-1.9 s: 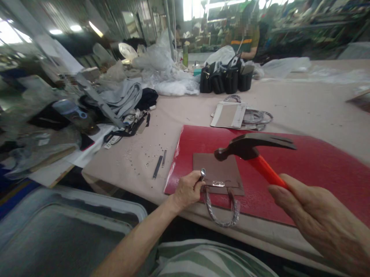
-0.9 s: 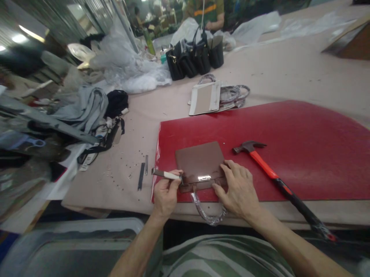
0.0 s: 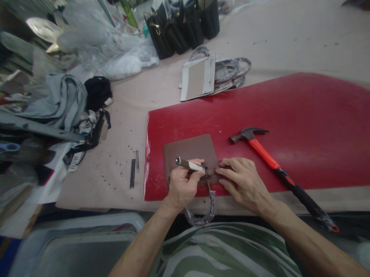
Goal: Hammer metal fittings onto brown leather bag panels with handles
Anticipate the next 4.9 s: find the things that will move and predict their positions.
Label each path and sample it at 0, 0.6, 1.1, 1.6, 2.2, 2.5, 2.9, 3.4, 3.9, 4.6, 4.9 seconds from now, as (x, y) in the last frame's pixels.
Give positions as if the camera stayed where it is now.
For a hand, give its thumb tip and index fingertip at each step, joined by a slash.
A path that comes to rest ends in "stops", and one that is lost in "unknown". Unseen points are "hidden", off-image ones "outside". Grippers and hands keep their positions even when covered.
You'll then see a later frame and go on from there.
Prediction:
claw hammer with orange and black handle: (279, 171) (279, 171) (279, 171) (279, 171) (279, 171) (279, 171) (279, 171) (279, 171) (279, 171) (288, 190) hidden
silver pronged punch tool: (191, 165) (188, 168) (197, 177) (200, 177) (202, 194) (200, 182) (202, 175) (198, 168) (203, 170) (211, 167) (212, 166)
left hand: (201, 169)/(203, 166) (201, 171)/(201, 167) (209, 175)/(208, 172) (209, 176)/(211, 172) (208, 183)/(210, 177) (209, 177)/(211, 172) (210, 173)/(213, 171) (208, 172)/(211, 171) (210, 173)/(214, 172) (212, 174)/(217, 172) (212, 173)/(217, 171)
right hand: (221, 177)/(216, 172) (226, 177)/(217, 177) (225, 176)/(217, 178) (226, 176)/(218, 177) (225, 175)/(219, 177) (225, 176)/(218, 176) (226, 176)/(219, 177) (225, 177)/(218, 177) (239, 173)/(232, 171) (270, 171)/(281, 184) unknown

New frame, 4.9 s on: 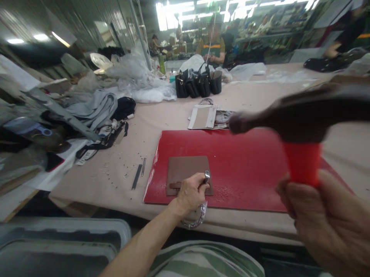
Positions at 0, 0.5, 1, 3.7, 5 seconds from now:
claw hammer with orange and black handle: (304, 189) (268, 200) (269, 208) (257, 184) (257, 184)
silver pronged punch tool: (206, 178) (204, 173) (206, 174) (123, 165) (117, 170)
left hand: (205, 184)/(210, 182) (205, 182)/(207, 182) (205, 183)/(207, 184) (132, 166)/(127, 169) (170, 188)/(176, 192)
right hand: (283, 179)/(285, 193) (257, 191)/(266, 210) (257, 200)/(268, 221) (207, 189)/(206, 175) (203, 189)/(199, 189)

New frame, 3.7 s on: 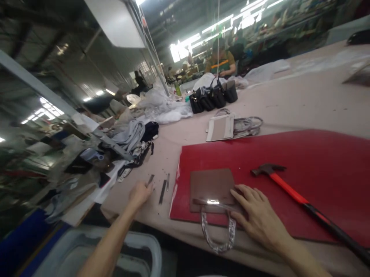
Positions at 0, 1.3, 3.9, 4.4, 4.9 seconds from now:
left hand: (157, 182)/(153, 185) (193, 204)/(200, 209) (202, 210)/(203, 199) (198, 211)/(202, 199) (197, 213)/(200, 199)
right hand: (233, 207)/(230, 190) (228, 206)/(225, 207) unknown

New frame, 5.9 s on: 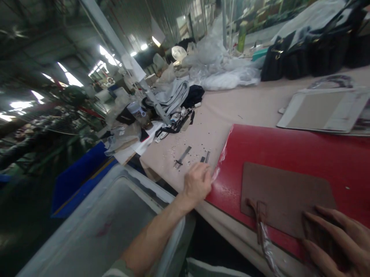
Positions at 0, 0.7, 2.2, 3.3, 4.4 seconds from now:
black flat punch tool: (202, 160) (202, 160) (231, 184) (268, 204) (278, 211)
left hand: (206, 170)/(209, 167) (186, 160)/(183, 161) (234, 190)/(230, 183) (271, 212)/(271, 205) (274, 214)/(281, 213)

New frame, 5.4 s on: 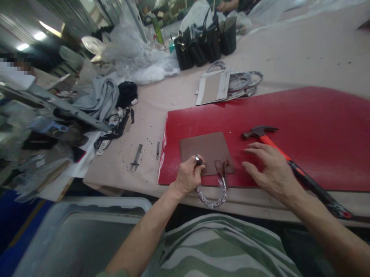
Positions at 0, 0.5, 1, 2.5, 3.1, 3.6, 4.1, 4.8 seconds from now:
claw hammer with orange and black handle: (289, 162) (284, 170) (252, 172) (253, 152) (253, 152) (253, 152) (256, 156) (265, 160)
black flat punch tool: (198, 160) (201, 160) (201, 162) (195, 165) (197, 162) (202, 162) (205, 160) (208, 160)
right hand: (246, 161)/(244, 152) (270, 160)/(275, 171) (257, 172)/(272, 183) (217, 166)/(214, 155) (217, 165)/(214, 155) (217, 166)/(214, 155) (255, 160)/(258, 159) unknown

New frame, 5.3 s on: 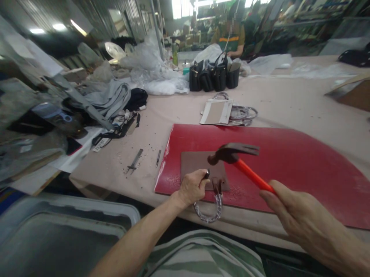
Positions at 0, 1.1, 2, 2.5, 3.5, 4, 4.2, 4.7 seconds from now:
claw hammer with orange and black handle: (269, 189) (260, 184) stops
brown leather bag panel with wrapped handle: (204, 170) (204, 170) (204, 170) (204, 170) (206, 182) (208, 189) stops
black flat punch tool: (206, 175) (153, 152) (154, 157) (188, 173) (193, 181) (192, 184) (192, 182) (191, 186)
left hand: (206, 180)/(209, 177) (155, 159)/(155, 159) (159, 157)/(155, 160) (193, 171)/(187, 170) (199, 185)/(195, 177) (199, 189)/(194, 181) (199, 187)/(193, 178) (198, 188)/(191, 181)
right hand: (258, 191)/(270, 202) (212, 184)/(211, 169) (211, 184)/(211, 169) (214, 188)/(212, 175) (226, 211)/(218, 213) (202, 220)/(198, 212) unknown

